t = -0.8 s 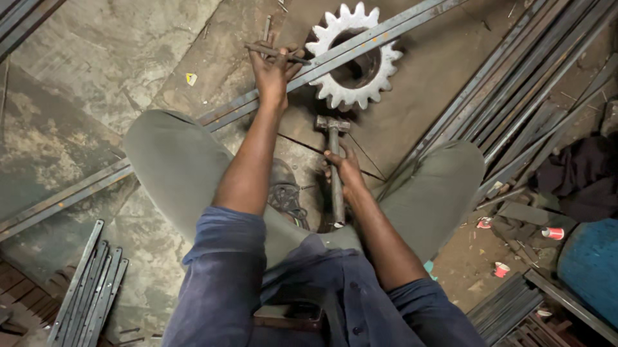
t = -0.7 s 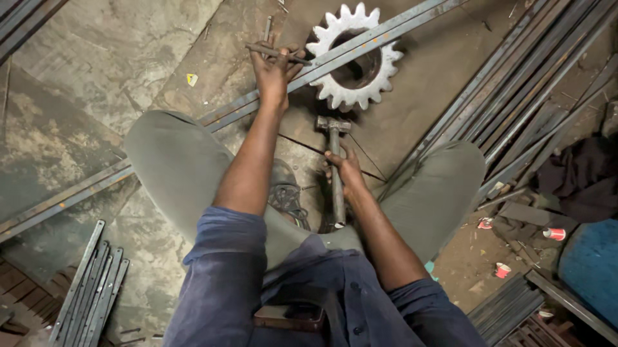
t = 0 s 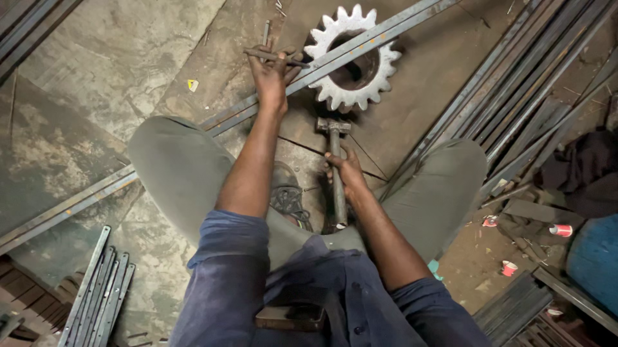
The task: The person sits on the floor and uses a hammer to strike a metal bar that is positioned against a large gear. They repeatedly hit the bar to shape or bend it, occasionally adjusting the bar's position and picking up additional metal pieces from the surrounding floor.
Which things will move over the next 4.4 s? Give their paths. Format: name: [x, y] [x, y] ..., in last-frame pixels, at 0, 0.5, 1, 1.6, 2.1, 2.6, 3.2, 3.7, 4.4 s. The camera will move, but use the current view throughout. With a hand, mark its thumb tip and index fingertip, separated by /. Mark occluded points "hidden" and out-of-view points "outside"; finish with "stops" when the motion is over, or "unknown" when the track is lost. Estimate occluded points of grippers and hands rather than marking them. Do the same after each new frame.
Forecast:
steel hammer: [336, 161] [339, 166] [410, 134] [347, 107] [348, 145] [349, 145] [348, 147] [405, 127] [369, 122]
dark metal punch: [276, 58] [286, 57] [302, 57] [290, 54] [279, 55] [285, 56] [293, 53] [309, 64] [288, 58]
pair of long steel bars: [251, 105] [256, 101] stops
left hand: [283, 53]/[269, 46] [299, 57]/[289, 53] [312, 57]/[303, 46] [299, 56]/[295, 51] [288, 54]/[275, 41] [295, 54]/[280, 38] [305, 57]/[299, 53] [318, 68]/[310, 54] [302, 61]/[292, 52]
right hand: [327, 155]/[336, 142] [331, 151]/[332, 157] [400, 153]/[389, 150] [337, 136]/[347, 140] [347, 138]/[341, 151] [348, 137]/[340, 151] [357, 137]/[336, 150] [378, 134]/[362, 149] [356, 134]/[360, 148]

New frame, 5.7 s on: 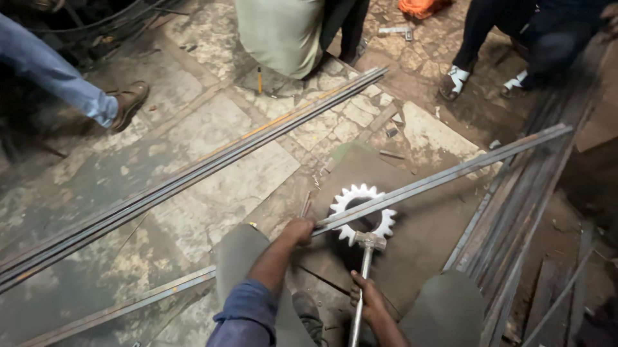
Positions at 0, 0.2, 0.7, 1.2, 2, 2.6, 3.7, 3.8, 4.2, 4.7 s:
steel hammer: [363, 281] [361, 294] [373, 280] [372, 286] [369, 290] [366, 285] [366, 282] [367, 278] [373, 298] [373, 302]
dark metal punch: hidden hidden hidden hidden hidden hidden [327, 210] [326, 208] [323, 220] [324, 222]
pair of long steel bars: [309, 231] [317, 238] [300, 239] [307, 242] [320, 236] [330, 222] [334, 221] [335, 218] [344, 231] [338, 241]
left hand: [306, 235]/[309, 232] [322, 234]/[321, 226] [300, 249]/[298, 229] [308, 247]/[306, 227] [326, 247]/[319, 228] [330, 228]/[323, 217] [330, 207]/[327, 205] [330, 205]/[325, 202] [321, 213]/[317, 207] [332, 222]/[322, 216]
right hand: [353, 270]/[358, 279] [353, 279]/[351, 282] [361, 272]/[365, 280] [362, 277]/[364, 282] [358, 286]/[360, 291] [356, 272]/[361, 280] [359, 275]/[357, 283] [368, 269]/[361, 279] [371, 282]/[366, 296] [373, 292]/[362, 306]

